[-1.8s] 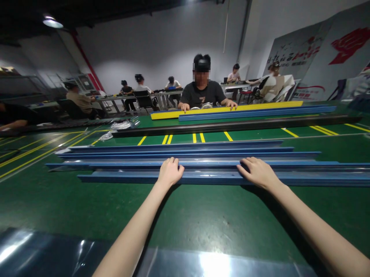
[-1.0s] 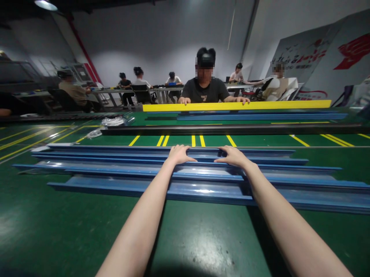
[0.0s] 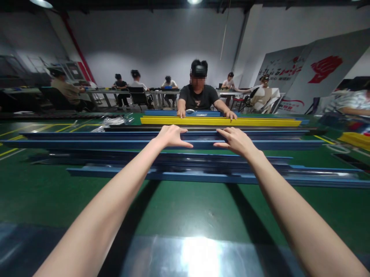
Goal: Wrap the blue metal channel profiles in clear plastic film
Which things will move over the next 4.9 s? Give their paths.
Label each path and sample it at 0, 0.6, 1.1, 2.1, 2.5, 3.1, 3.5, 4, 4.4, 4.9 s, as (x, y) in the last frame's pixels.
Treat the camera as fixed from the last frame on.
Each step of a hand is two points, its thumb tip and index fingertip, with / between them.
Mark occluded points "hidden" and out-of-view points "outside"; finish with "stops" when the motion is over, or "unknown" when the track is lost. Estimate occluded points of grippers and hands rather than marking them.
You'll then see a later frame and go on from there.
blue metal channel profile: (168, 142) (159, 189) (155, 195) (153, 187) (149, 187) (145, 194) (139, 196) (131, 195) (130, 196) (130, 193)
left hand: (193, 147)/(186, 131) (192, 198)/(186, 174) (191, 203)/(185, 178) (185, 191)/(176, 173) (181, 191)/(173, 172) (173, 196)/(166, 176) (179, 194)/(178, 178) (198, 186)/(194, 184) (189, 182)/(185, 182) (190, 182)/(185, 181)
right hand: (214, 145)/(216, 130) (218, 195)/(221, 174) (214, 201)/(219, 180) (210, 192)/(218, 178) (207, 195)/(215, 180) (242, 190)/(246, 190) (230, 187)/(235, 190) (207, 185)/(211, 186) (216, 191)/(221, 187) (230, 188)/(232, 186)

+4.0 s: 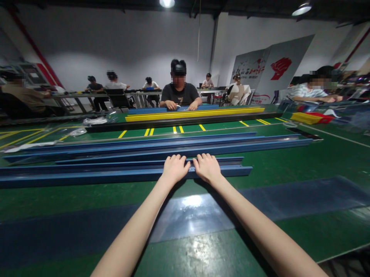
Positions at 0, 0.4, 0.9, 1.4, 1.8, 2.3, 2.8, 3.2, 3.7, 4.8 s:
blue metal channel profile: (127, 175) (127, 176) (126, 173) (128, 171) (128, 170) (129, 172) (132, 173) (134, 171) stops
clear plastic film sheet: (171, 219) (171, 219) (171, 219) (171, 219) (171, 219) (171, 219) (170, 220) (169, 218) (151, 173) (146, 174)
left hand: (188, 161)/(184, 162) (179, 159)/(176, 161) (180, 159)/(176, 161) (193, 159)/(189, 160) (192, 159)/(189, 160) (191, 159)/(189, 160) (191, 159)/(188, 159) (192, 159)/(192, 156) (198, 163)/(196, 164) (194, 161)/(196, 157)
right hand: (194, 159)/(199, 161) (202, 162)/(206, 161) (213, 159)/(216, 159) (214, 159)/(214, 157) (217, 162)/(216, 154) (210, 197)/(213, 191) (211, 201)/(214, 197) (214, 187)/(212, 190) (226, 155)/(224, 158) (213, 164)/(211, 155)

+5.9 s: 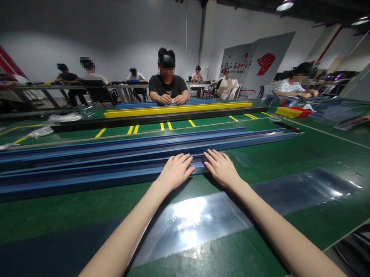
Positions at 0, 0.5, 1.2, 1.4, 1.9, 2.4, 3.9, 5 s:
left hand: (194, 167)/(193, 158) (183, 158)/(180, 160) (193, 166)/(195, 160) (192, 166)/(192, 161) (186, 159)/(181, 159) (194, 166)/(193, 159) (185, 158)/(178, 161) (195, 168)/(191, 162)
right hand: (206, 163)/(205, 153) (217, 153)/(217, 155) (200, 170)/(199, 159) (205, 164)/(204, 157) (215, 157)/(216, 160) (207, 163)/(206, 160) (217, 155)/(218, 156) (231, 149)/(230, 156)

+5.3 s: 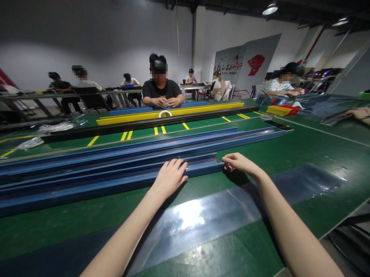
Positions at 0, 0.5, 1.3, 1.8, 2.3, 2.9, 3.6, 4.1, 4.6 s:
clear plastic film sheet: (119, 181) (119, 181) (116, 179) (112, 178) (111, 179) (108, 179) stops
right hand: (221, 159)/(224, 165) (219, 165)/(221, 167) (220, 147)/(218, 160) (217, 151)/(218, 155) (216, 154)/(217, 153) (216, 156)/(217, 156) stops

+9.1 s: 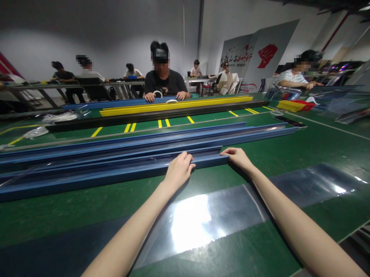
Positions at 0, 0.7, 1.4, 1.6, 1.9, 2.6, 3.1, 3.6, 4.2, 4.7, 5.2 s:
right hand: (222, 154)/(222, 156) (221, 153)/(221, 156) (221, 153)/(221, 156) (221, 153)/(221, 156) (221, 153)/(221, 156) (221, 153)/(222, 156) (224, 149)/(222, 154) (225, 148)/(223, 153) (206, 160)/(206, 161) (204, 162)/(205, 163) (216, 159)/(217, 161)

